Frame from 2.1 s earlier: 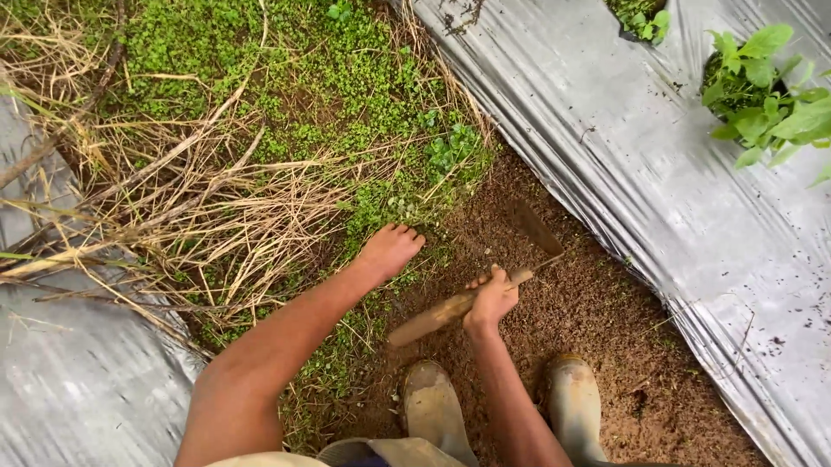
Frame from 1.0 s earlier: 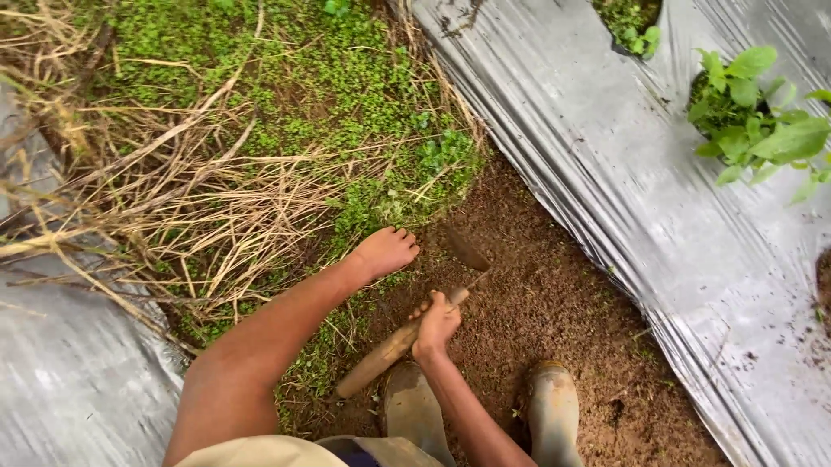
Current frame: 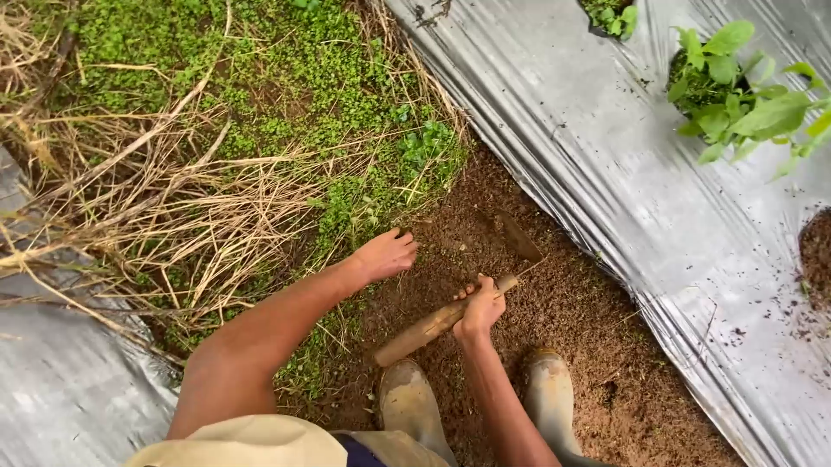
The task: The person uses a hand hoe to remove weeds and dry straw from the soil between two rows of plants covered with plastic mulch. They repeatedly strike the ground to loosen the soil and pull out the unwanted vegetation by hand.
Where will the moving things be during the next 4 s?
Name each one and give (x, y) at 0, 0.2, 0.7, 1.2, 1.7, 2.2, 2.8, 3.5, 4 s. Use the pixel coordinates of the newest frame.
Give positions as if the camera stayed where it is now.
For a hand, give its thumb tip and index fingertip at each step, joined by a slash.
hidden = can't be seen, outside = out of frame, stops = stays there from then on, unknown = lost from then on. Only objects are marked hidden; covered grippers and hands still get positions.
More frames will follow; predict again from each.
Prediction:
hand hoe with wooden handle: (467, 305) (430, 314) (422, 330) (408, 337) (427, 313) (409, 314) (417, 305) (392, 353) (393, 349)
left hand: (401, 262)/(406, 257) (380, 255)/(384, 256) (365, 255)/(368, 251) (374, 264)/(387, 253) (355, 299)/(378, 292) (355, 283)/(359, 277) (349, 289)/(347, 280) (337, 344)/(331, 327) (374, 349)/(363, 337)
right hand: (478, 276)/(482, 285) (438, 288)/(437, 292) (431, 301)/(429, 311) (416, 315)/(412, 318) (441, 287)/(439, 293) (414, 286)/(417, 294) (424, 274)/(429, 283) (391, 324)/(397, 323) (392, 318)/(393, 321)

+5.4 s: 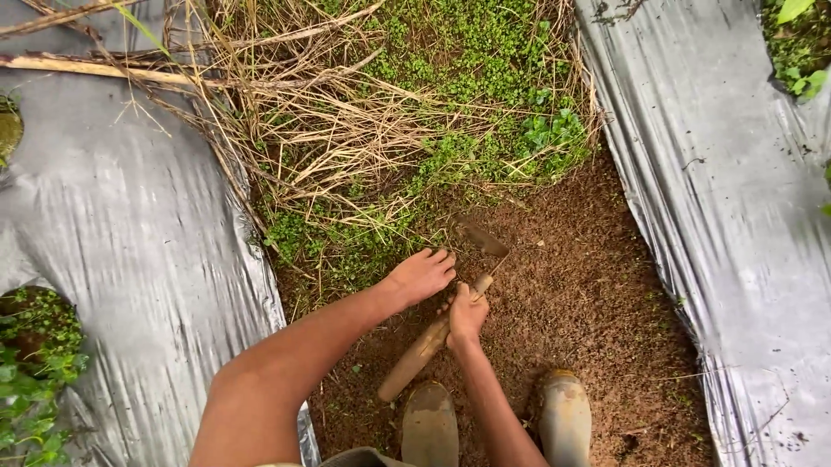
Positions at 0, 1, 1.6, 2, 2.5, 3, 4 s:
hand hoe with wooden handle: (458, 309) (479, 317) (485, 306) (447, 311) (451, 317) stops
left hand: (434, 280)/(446, 272) (445, 279)/(446, 269) (399, 291)/(425, 277) (395, 293)/(405, 278) (426, 266)/(413, 233) (409, 253)/(408, 253) (376, 293)/(394, 270)
right hand: (461, 287)/(457, 297) (477, 296)/(477, 302) (490, 279)/(489, 282) (455, 286)/(454, 289) (450, 293)/(457, 301) (440, 297)/(444, 303) (467, 287)/(469, 296)

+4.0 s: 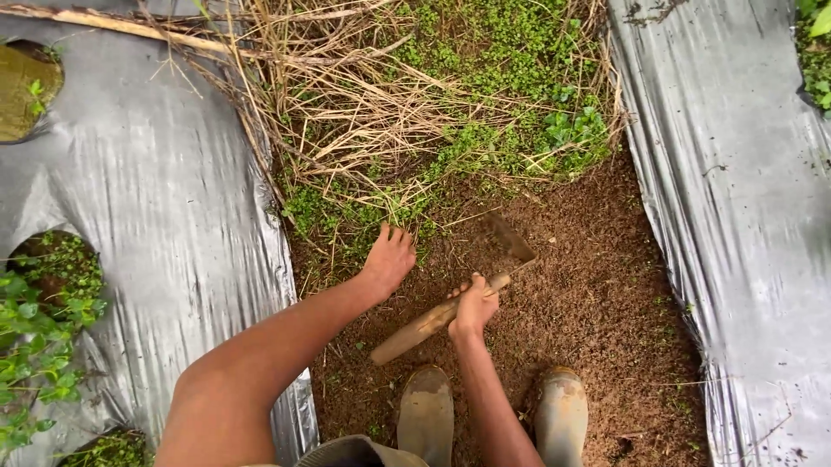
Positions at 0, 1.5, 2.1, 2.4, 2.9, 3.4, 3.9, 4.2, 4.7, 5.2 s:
hand hoe with wooden handle: (461, 302) (458, 287) (463, 301) (426, 310) (428, 321) (404, 333) (447, 306) (405, 325) (432, 310) (432, 300)
left hand: (385, 273)/(405, 253) (419, 264)/(432, 252) (388, 278)/(409, 266) (364, 266)/(384, 258) (384, 271)/(387, 255) (387, 263)/(387, 250) (370, 256)/(378, 247) (375, 273)/(381, 254) (385, 271)/(395, 251) (377, 276)/(382, 267)
right hand: (475, 276)/(476, 285) (464, 263)/(459, 272) (461, 276)/(459, 279) (438, 286)/(433, 288) (445, 294)/(440, 297) (403, 316)/(401, 321) (458, 275)/(455, 277) (403, 297)/(402, 304) (441, 281)/(441, 288) (438, 268)/(437, 270)

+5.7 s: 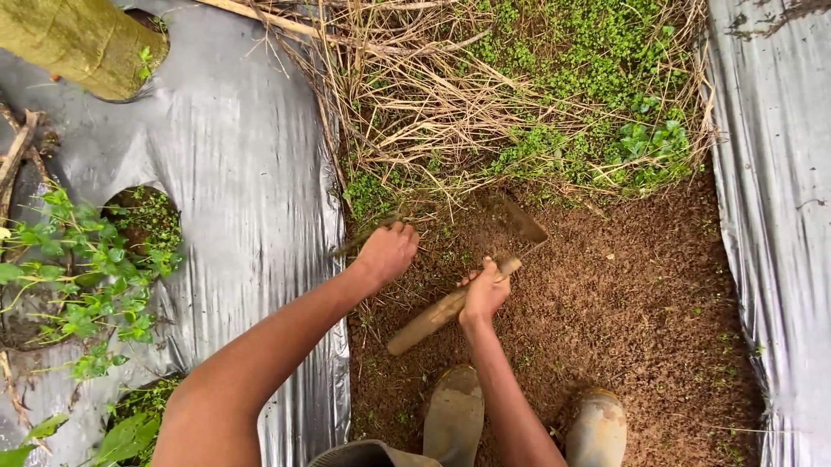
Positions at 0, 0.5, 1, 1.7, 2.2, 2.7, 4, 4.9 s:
hand hoe with wooden handle: (473, 292) (458, 308) (452, 287) (455, 288) (444, 292) (448, 297) (456, 269) (457, 266)
short muddy stick: (365, 239) (357, 232) (357, 232) (348, 239) (332, 246) (316, 250) (314, 258) (317, 263)
clump of loose weeds and dry straw: (405, 215) (415, 217) (415, 217) (422, 208) (409, 215) (401, 221) (390, 242) (386, 250)
left hand: (403, 255)/(404, 244) (432, 273)/(432, 258) (434, 264)/(437, 246) (421, 229)/(428, 220) (408, 239)/(413, 236) (393, 250)/(400, 248) (392, 262)/(400, 257) (396, 280)/(407, 275)
right hand: (488, 260)/(485, 267) (463, 274)/(461, 280) (454, 257)/(452, 265) (453, 259)/(451, 266) (444, 262)/(442, 269) (446, 265)/(441, 271) (440, 246)/(438, 251) (432, 252)/(431, 257)

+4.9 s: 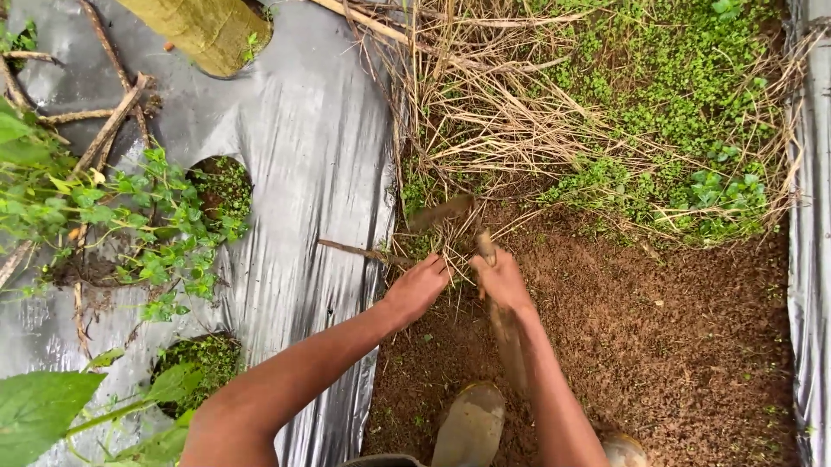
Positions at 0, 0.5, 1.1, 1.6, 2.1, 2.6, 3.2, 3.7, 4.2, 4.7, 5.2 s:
hand hoe with wooden handle: (496, 279) (507, 270) (531, 286) (487, 311) (504, 317) (458, 339) (494, 326) (519, 310) (526, 309) (530, 315) (568, 311)
short muddy stick: (362, 252) (373, 252) (374, 245) (356, 231) (375, 253) (412, 282) (456, 318) stops
clump of loose weeds and dry straw: (428, 252) (428, 261) (448, 250) (434, 250) (446, 254) (447, 252) (464, 255) (463, 271) stops
left hand: (433, 282)/(444, 279) (438, 298)/(448, 295) (449, 307)/(477, 266) (423, 266)/(446, 249) (444, 283)/(445, 211) (441, 275)/(416, 260) (454, 288)/(453, 259) (470, 249)/(463, 250) (439, 259)/(435, 255) (485, 257)/(489, 252) (448, 257)/(450, 261)
right hand: (474, 261)/(472, 266) (488, 248)/(487, 249) (524, 262)/(520, 267) (484, 282)/(479, 286) (523, 286)/(521, 297) (472, 306)/(469, 317) (504, 297)/(506, 301) (501, 308)/(500, 299) (511, 312)/(513, 295) (509, 324)/(513, 303) (549, 309)/(546, 296)

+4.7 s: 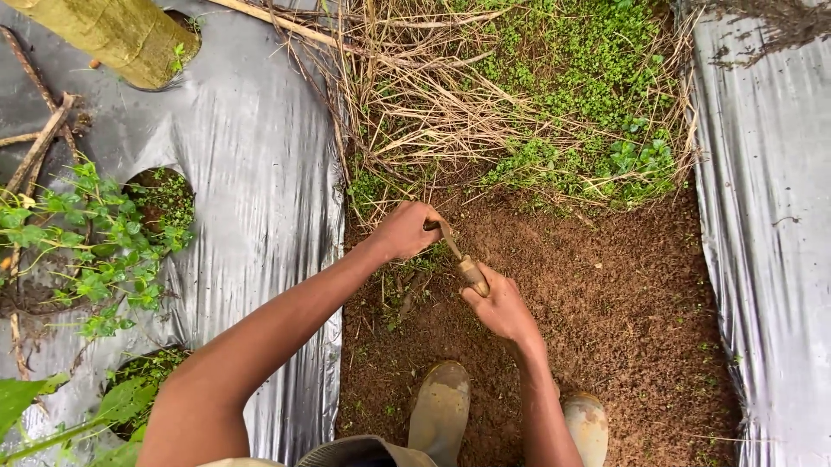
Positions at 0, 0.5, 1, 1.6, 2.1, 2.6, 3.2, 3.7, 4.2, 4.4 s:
hand hoe with wooden handle: (482, 288) (517, 281) (503, 292) (519, 288) (512, 289) (427, 323) (438, 315) (484, 289) (490, 277) (492, 276)
clump of loose weeds and dry straw: (414, 257) (414, 257) (407, 243) (405, 234) (391, 222) (382, 201) stops
left hand: (436, 239)/(440, 235) (403, 247)/(406, 249) (441, 274)/(456, 247) (419, 305)/(454, 290) (380, 279)/(397, 272) (379, 240)/(392, 236) (420, 222)/(436, 206) (431, 247)/(418, 219) (433, 236)/(428, 240) (430, 234)/(423, 243)
right hand: (462, 298)/(466, 279) (499, 281)/(497, 270) (488, 291)/(486, 288) (509, 271)/(508, 271) (512, 265)/(518, 272) (431, 294)/(434, 299) (438, 290)/(440, 294) (480, 267)/(481, 268) (470, 276)/(471, 278) (476, 276)/(475, 278)

